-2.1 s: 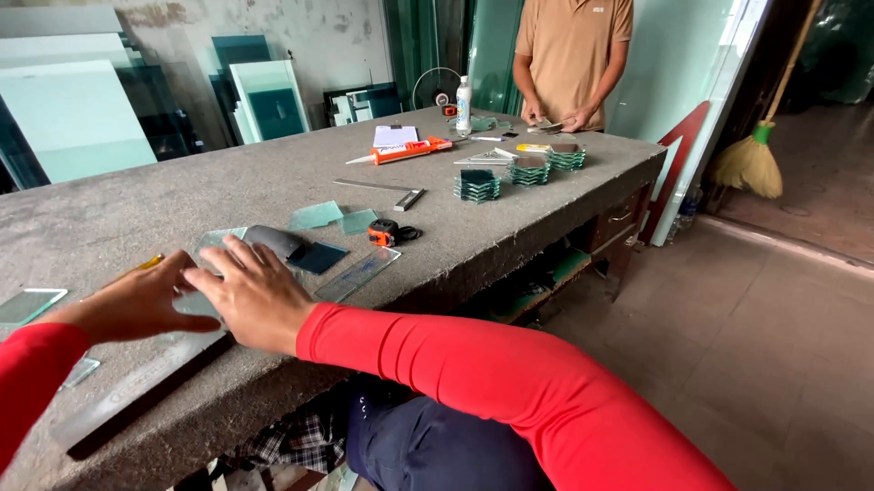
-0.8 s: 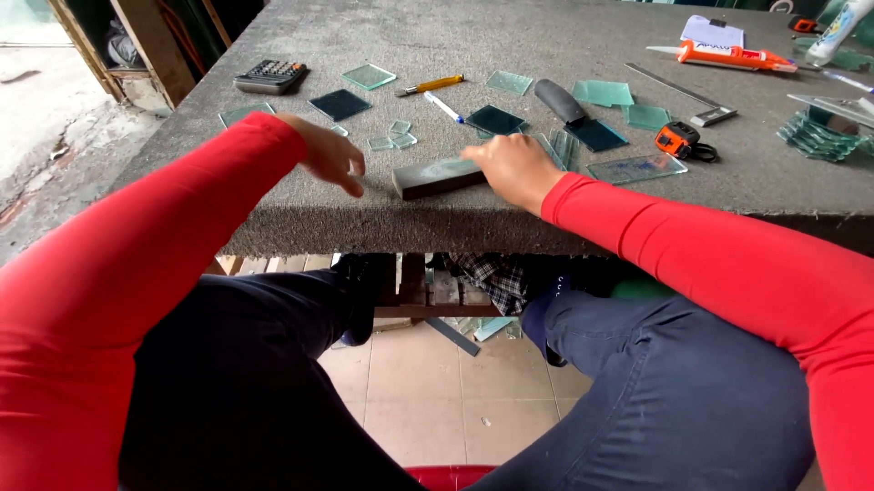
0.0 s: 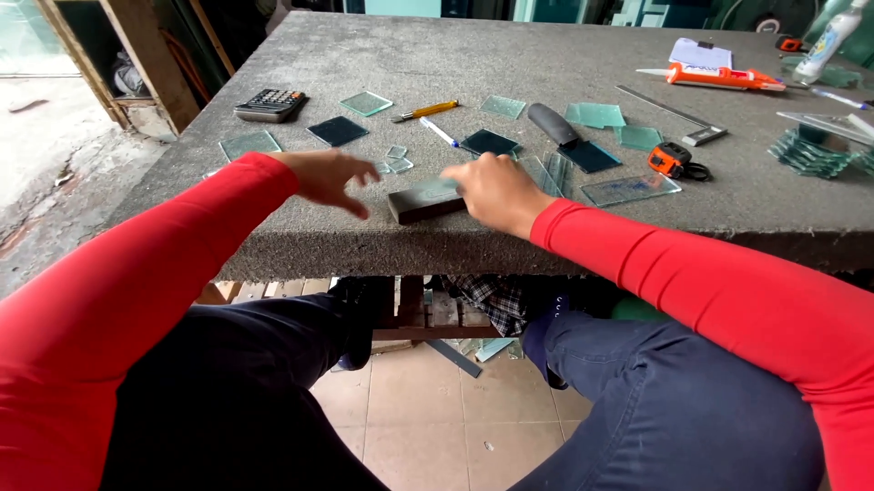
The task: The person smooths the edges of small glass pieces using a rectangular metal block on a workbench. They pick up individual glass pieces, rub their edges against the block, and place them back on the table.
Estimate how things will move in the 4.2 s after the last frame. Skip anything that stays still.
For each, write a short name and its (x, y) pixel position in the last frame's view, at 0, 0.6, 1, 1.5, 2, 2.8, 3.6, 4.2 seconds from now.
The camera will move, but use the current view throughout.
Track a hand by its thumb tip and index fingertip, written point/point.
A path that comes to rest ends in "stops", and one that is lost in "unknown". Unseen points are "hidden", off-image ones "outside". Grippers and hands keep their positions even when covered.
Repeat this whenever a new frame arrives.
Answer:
small clear glass piece: (448, 187) (437, 169) (462, 186) (470, 182) (451, 192) (449, 173) (480, 182) (456, 190)
left hand: (367, 216)/(373, 184) (427, 174)/(420, 168) (410, 203)/(412, 163) (370, 231)/(370, 202) (372, 228)/(376, 197) (449, 177)/(444, 169) (385, 215)/(395, 179) (389, 201)/(397, 169)
right hand: (461, 188)/(443, 188) (454, 174)/(454, 169) (473, 180)/(472, 186) (484, 179)/(470, 179) (476, 186)/(460, 190) (461, 178)/(474, 181) (504, 172)/(484, 177) (475, 182)/(446, 181)

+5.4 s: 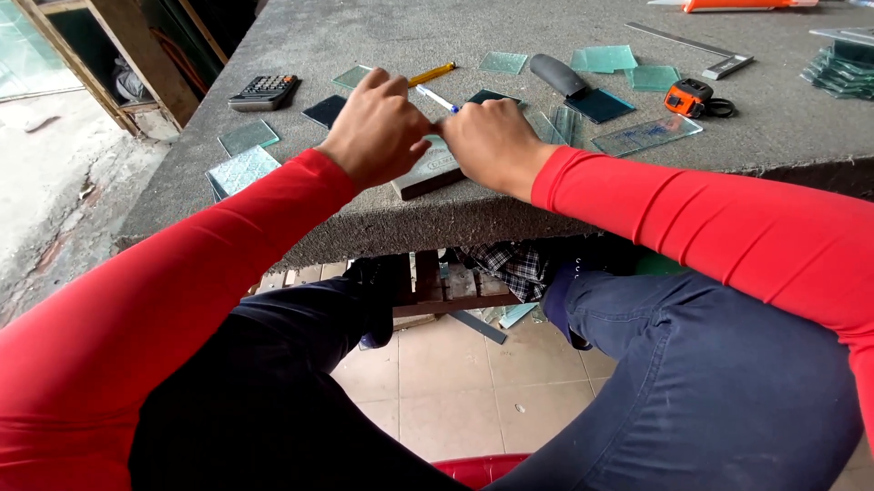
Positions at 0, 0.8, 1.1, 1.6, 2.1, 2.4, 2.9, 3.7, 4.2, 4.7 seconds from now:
small clear glass piece: (437, 140) (441, 160) (434, 164) (442, 160) (438, 131) (441, 138) (450, 157) (435, 143) (413, 151) (445, 166)
left hand: (432, 142)/(420, 138) (376, 210)/(364, 200) (375, 210)/(360, 200) (376, 208)/(359, 202) (414, 138)/(412, 120) (427, 141)/(418, 139) (408, 155)/(420, 128) (425, 151)/(425, 130) (407, 145)/(406, 146) (390, 152)/(384, 144)
right hand: (449, 125)/(451, 139) (452, 151)/(459, 161) (450, 155)/(443, 163) (481, 147)/(459, 163) (443, 145)/(431, 134) (448, 142)/(443, 134) (467, 149)/(450, 150) (447, 142)/(443, 143) (428, 164)/(417, 153) (459, 164)/(460, 171)

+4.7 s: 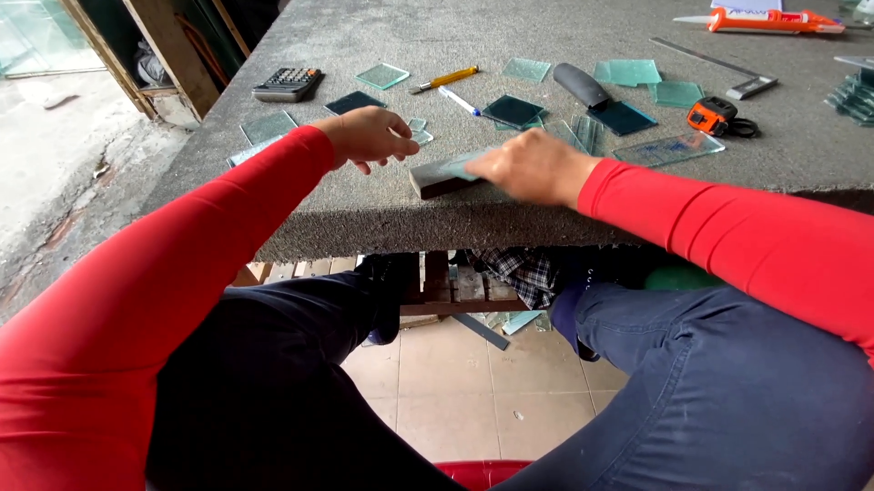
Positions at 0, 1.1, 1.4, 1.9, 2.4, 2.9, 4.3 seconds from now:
small clear glass piece: (470, 165) (452, 149) (454, 136) (471, 159) (471, 160) (491, 151) hidden
left hand: (415, 148)/(408, 140) (417, 170)/(421, 133) (427, 141)/(425, 138) (428, 198)/(430, 157) (408, 207)/(413, 168) (419, 183)/(427, 143) (385, 202)/(398, 154)
right hand: (484, 164)/(484, 172) (466, 146)/(446, 145) (472, 135)/(456, 112) (500, 142)/(488, 154) (490, 158)/(486, 164) (509, 149)/(494, 147) (486, 165)/(491, 170)

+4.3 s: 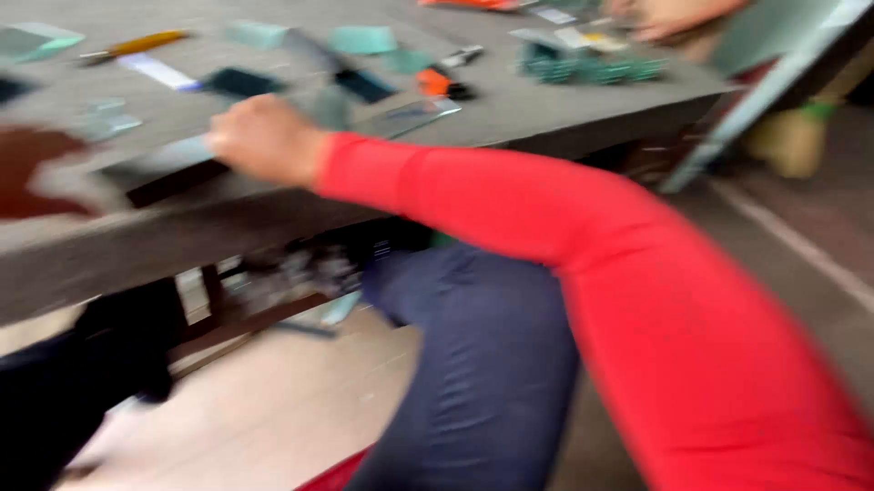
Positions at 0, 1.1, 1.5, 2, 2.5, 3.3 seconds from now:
small clear glass piece: hidden (171, 120) (166, 147) (218, 132) (168, 117) (213, 130)
left hand: (96, 217)/(96, 147) (142, 127)/(134, 122) (142, 182)/(136, 135) (108, 206)/(98, 149) (141, 125)/(100, 136) (59, 75)/(72, 85)
right hand: (230, 148)/(238, 154) (195, 112)/(157, 87) (230, 119)/(145, 134) (253, 115)/(253, 125) (194, 117)/(150, 70) (256, 104)/(266, 138)

